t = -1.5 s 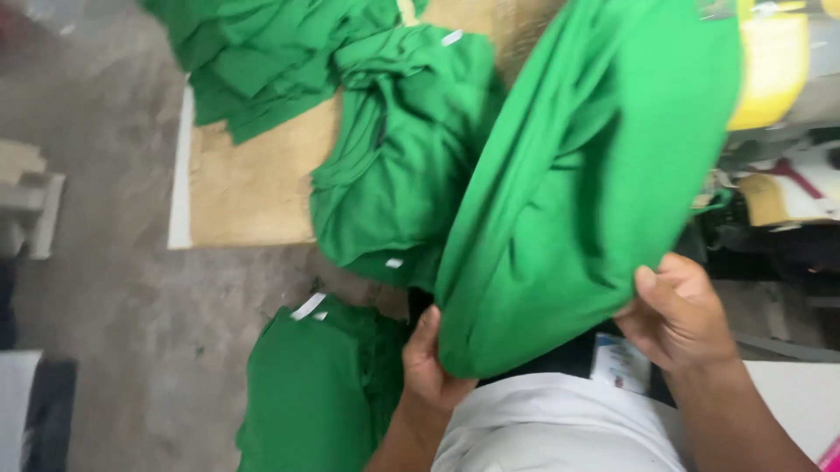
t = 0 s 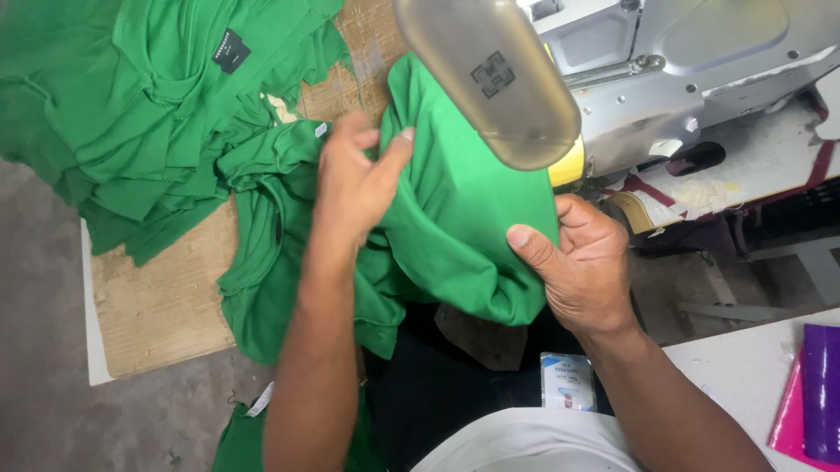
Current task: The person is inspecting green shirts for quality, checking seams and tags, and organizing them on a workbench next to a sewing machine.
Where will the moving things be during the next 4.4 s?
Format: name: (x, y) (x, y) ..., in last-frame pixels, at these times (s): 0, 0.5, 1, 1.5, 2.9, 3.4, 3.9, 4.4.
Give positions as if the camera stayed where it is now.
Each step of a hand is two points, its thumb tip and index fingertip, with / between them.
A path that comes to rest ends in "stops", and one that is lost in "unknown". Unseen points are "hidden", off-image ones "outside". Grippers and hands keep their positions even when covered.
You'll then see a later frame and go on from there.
green T-shirt: (420, 223) (406, 242) (396, 224) (396, 207) (404, 234) (413, 225) (411, 222) (419, 222)
left hand: (404, 143)/(383, 129) (280, 343)/(265, 305) (449, 344)/(431, 327) (499, 299)/(486, 264) (437, 381)/(408, 343) (507, 364)/(473, 331) (477, 335)/(422, 303) (406, 172)/(403, 161)
right hand: (510, 226)/(520, 219) (511, 224)/(518, 212) (518, 232)/(515, 203) (521, 223)/(518, 204) (512, 224)/(518, 205) (516, 226)/(525, 206) (523, 225)/(520, 233) (535, 214)/(528, 232)

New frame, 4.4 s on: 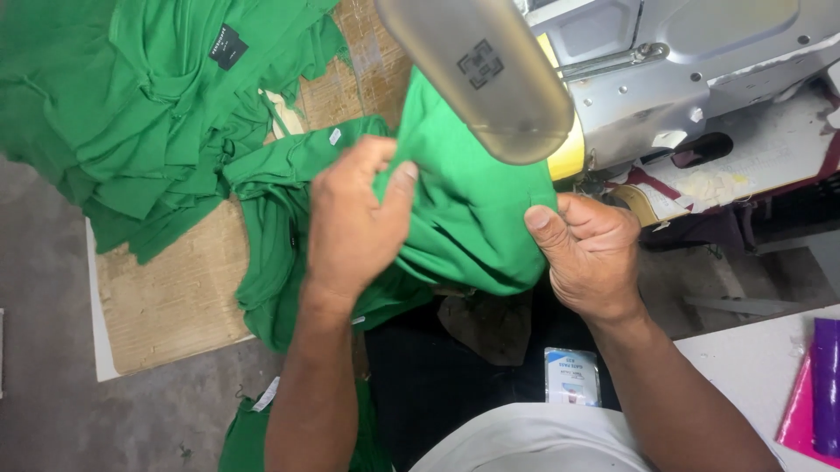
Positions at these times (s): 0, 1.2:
left hand: (406, 166)/(402, 154) (446, 94)/(452, 103)
right hand: (539, 207)/(531, 225) (528, 195)/(520, 200)

